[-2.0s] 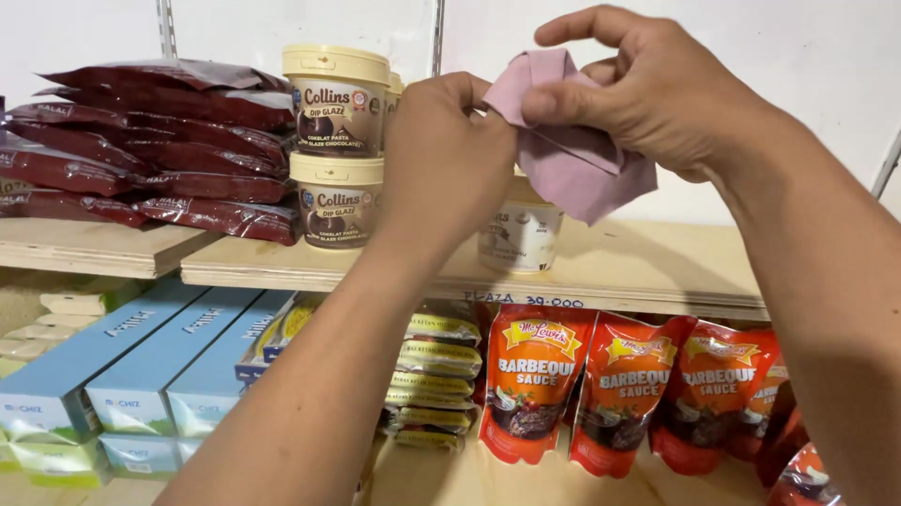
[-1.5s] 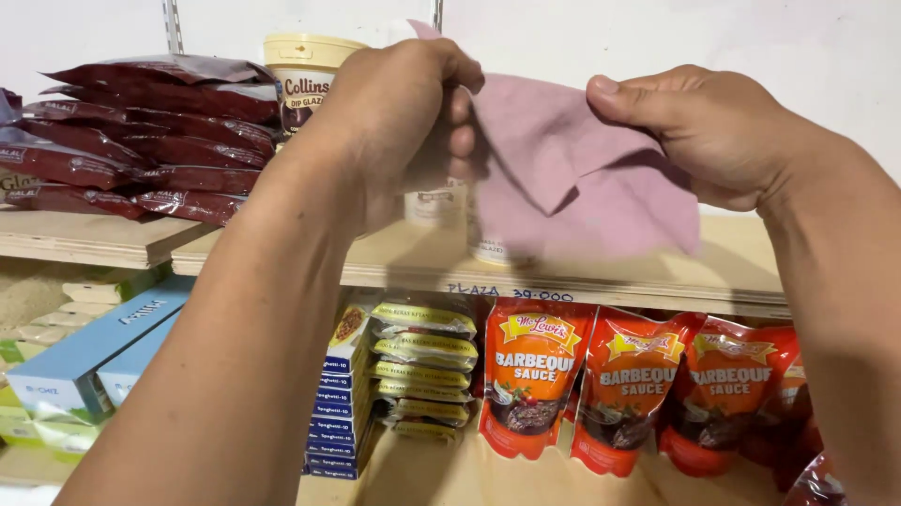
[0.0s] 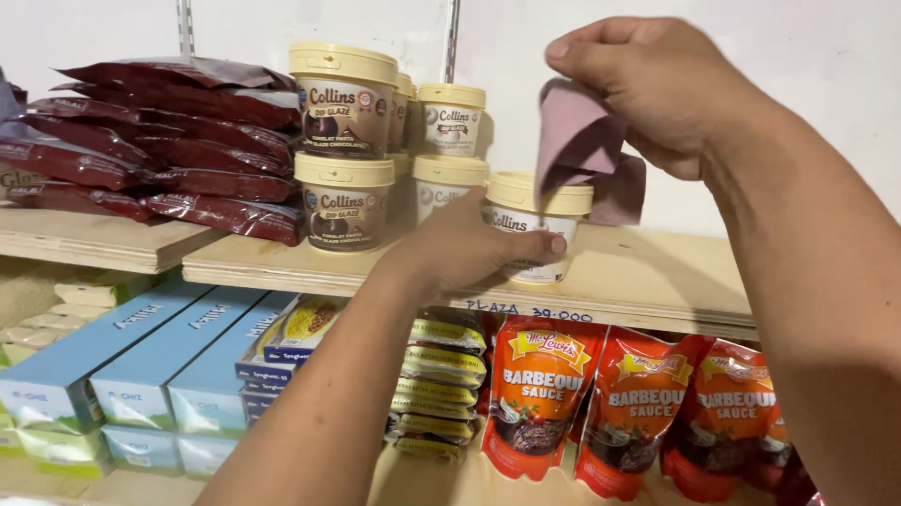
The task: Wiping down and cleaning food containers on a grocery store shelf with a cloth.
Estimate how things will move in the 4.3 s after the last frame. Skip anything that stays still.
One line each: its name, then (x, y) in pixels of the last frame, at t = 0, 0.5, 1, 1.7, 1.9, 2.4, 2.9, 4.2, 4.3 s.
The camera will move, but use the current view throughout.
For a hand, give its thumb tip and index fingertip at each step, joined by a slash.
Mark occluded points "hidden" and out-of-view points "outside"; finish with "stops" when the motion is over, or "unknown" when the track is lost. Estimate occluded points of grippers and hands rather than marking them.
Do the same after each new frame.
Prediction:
pink cloth: (584, 152) (501, 222) (496, 155) (520, 147) (578, 121) (593, 125) (502, 156) (634, 143) (583, 158)
white Collins dip glaze tub: (535, 228) (541, 252) (531, 234) (523, 217) (536, 222) (541, 216) (515, 216) (523, 191) (525, 192)
left hand: (564, 249)/(538, 214) (563, 250)/(558, 228) (572, 248)/(570, 200) (579, 266)/(522, 210) (581, 261)/(553, 214) (578, 263)/(489, 200) (567, 273)/(500, 205) (536, 249)/(495, 157) (535, 251)/(498, 156)
right hand: (567, 57)/(560, 54) (489, 190)/(483, 161) (509, 137)/(532, 177) (507, 159)/(527, 176) (589, 97)/(550, 129) (612, 90)/(588, 108) (508, 143)/(524, 166) (639, 119)/(616, 128) (587, 142)/(606, 116)

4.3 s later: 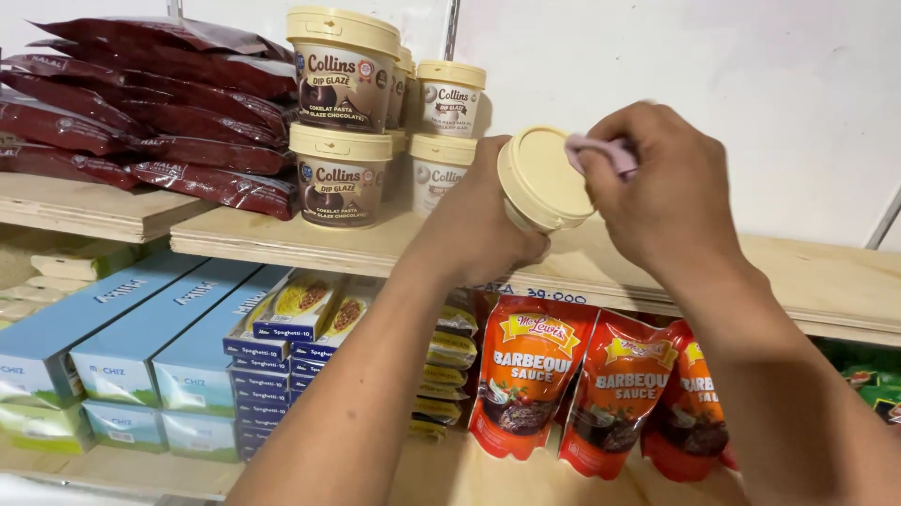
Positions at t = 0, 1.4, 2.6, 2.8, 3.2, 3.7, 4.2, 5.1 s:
pink cloth: (602, 152) (576, 134) (521, 149) (635, 160) (576, 130) (568, 233) (539, 204) (520, 218)
white Collins dip glaze tub: (543, 183) (539, 197) (515, 197) (523, 184) (545, 208) (528, 212) (482, 126) (456, 109)
left hand: (545, 244)/(512, 145) (542, 261)/(529, 147) (546, 250)/(512, 145) (553, 240)/(533, 160) (541, 239)/(554, 202) (535, 221)/(544, 185) (521, 141)/(450, 95) (482, 140)/(396, 52)
right hand: (609, 135)/(628, 110) (560, 125)/(560, 111) (534, 170)/(511, 131) (682, 113)/(651, 94) (631, 127)/(563, 138) (584, 141)/(548, 176) (551, 152)/(538, 160) (517, 175)/(513, 190)

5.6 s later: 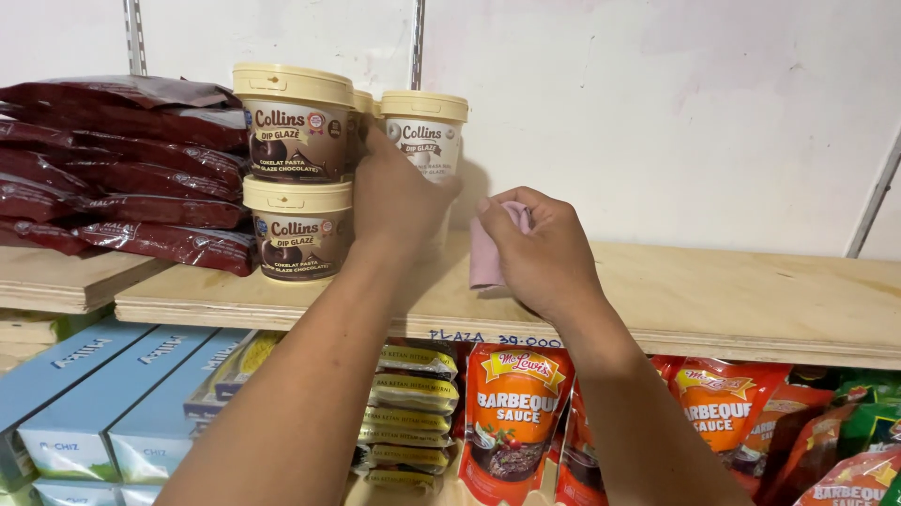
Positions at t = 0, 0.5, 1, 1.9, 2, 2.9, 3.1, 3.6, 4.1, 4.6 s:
pink cloth: (490, 250) (488, 248) (489, 250) (568, 501) outside outside outside outside outside (796, 128)
white Collins dip glaze tub: (422, 141) (420, 137) (420, 136) hidden hidden hidden hidden hidden (477, 128) (477, 128)
white Collins dip glaze tub: hidden hidden hidden hidden hidden outside outside outside outside (726, 288)
left hand: (454, 181)/(365, 120) (452, 170)/(393, 157) (460, 195)/(383, 149) outside outside outside outside outside outside/(737, 280) (729, 303)/(665, 275)
right hand: (481, 206)/(479, 221) (480, 206)/(478, 221) (481, 210)/(480, 218) (543, 487)/(556, 493) outside outside outside outside outside (844, 64)/(804, 124)

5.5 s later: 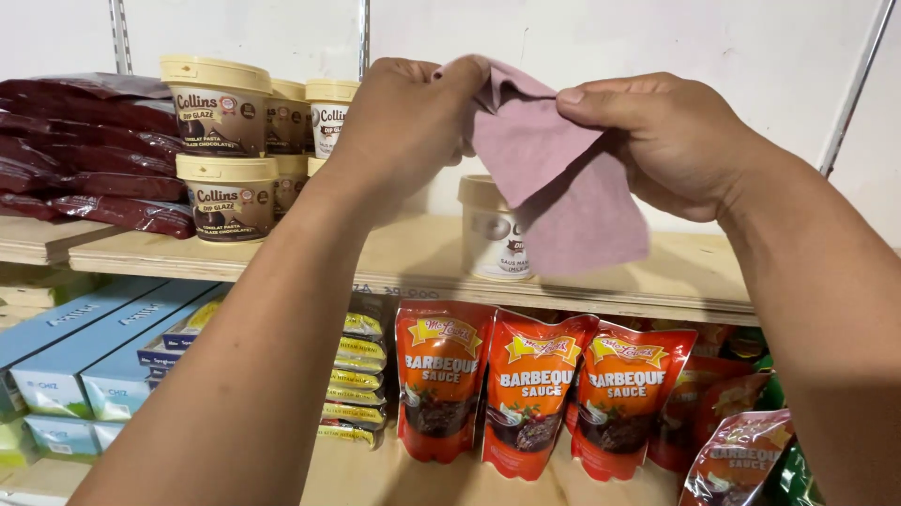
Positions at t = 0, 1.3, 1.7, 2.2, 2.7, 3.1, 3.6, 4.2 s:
pink cloth: (556, 176) (535, 194) (531, 231) (535, 189) (508, 183) (580, 181) (518, 214) (501, 141)
white Collins dip glaze tub: (496, 231) hidden (500, 240) (511, 215) (507, 228) (509, 199) (503, 199) (523, 205)
left hand: (477, 70)/(477, 126) (490, 120)/(465, 110) (490, 271)/(466, 275) (543, 242)/(543, 220) (536, 262)/(513, 203) (540, 260)/(487, 192) (513, 234)/(504, 186) (532, 266)/(522, 179)
right hand: (565, 97)/(542, 130) (552, 91)/(570, 126) (486, 223)/(469, 169) (514, 172)/(515, 165) (484, 193)/(508, 196) (628, 94)/(599, 136) (502, 128)/(523, 149) (479, 130)/(488, 174)

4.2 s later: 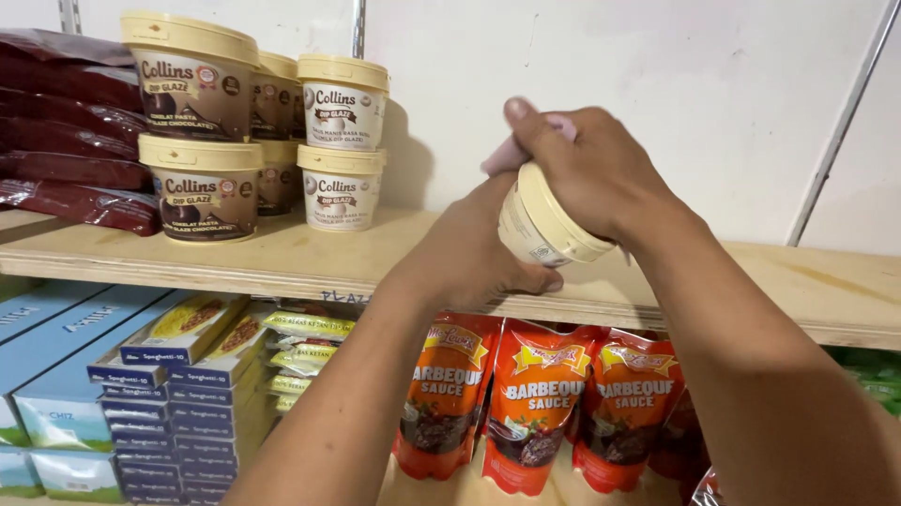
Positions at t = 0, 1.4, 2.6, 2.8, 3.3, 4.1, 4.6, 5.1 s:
pink cloth: (524, 143) (539, 117) (604, 168) (577, 150) (641, 245) (643, 112) (609, 95) (639, 226)
white Collins dip glaze tub: (552, 219) (548, 205) (542, 207) (543, 210) (545, 214) (548, 214) (548, 213) (518, 206)
left hand: (557, 287)/(544, 187) (550, 281)/(538, 187) (545, 284)/(528, 192) (547, 288)/(529, 193) (538, 290)/(536, 188) (541, 293)/(536, 196) (540, 291)/(531, 193) (543, 256)/(480, 205)
right hand: (502, 130)/(503, 179) (529, 118)/(498, 130) (578, 170)/(587, 167) (564, 152)/(565, 144) (605, 259)/(585, 250) (703, 54)/(673, 62) (644, 41)/(619, 107) (711, 134)/(645, 188)

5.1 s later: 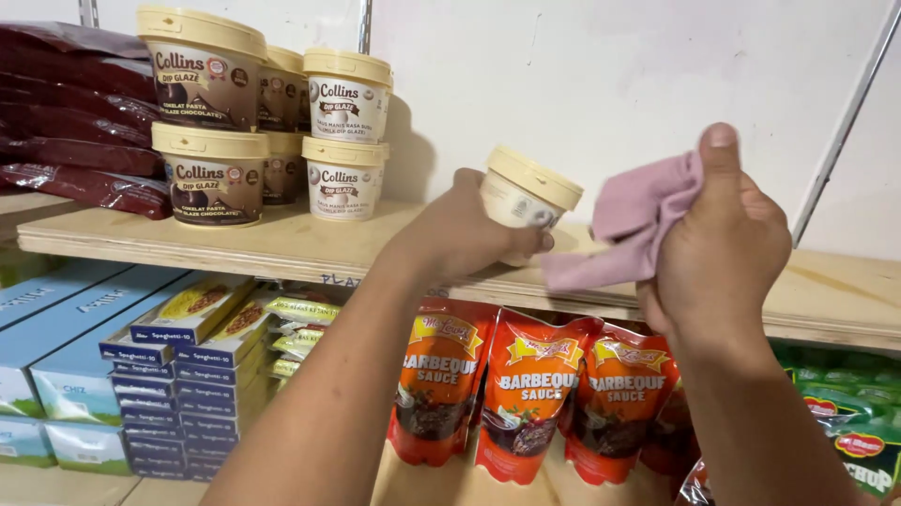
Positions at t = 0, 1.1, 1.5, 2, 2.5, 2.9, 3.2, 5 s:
pink cloth: (636, 218) (397, 218) (391, 223) (215, 185) (303, 229) (350, 262) (356, 270) outside
white Collins dip glaze tub: (524, 200) (311, 186) (306, 188) (267, 155) (290, 188) (284, 182) (282, 175) hidden
left hand: (548, 246)/(488, 199) (312, 243)/(289, 199) (300, 246)/(262, 192) (297, 224)/(260, 210) (318, 236)/(255, 211) (310, 233)/(254, 217) (311, 228)/(251, 214) outside
right hand: (703, 132)/(643, 182) (335, 236)/(382, 152) (328, 240)/(378, 156) (228, 212)/(198, 178) (292, 201)/(295, 172) (355, 200)/(376, 195) (361, 214)/(376, 207) outside

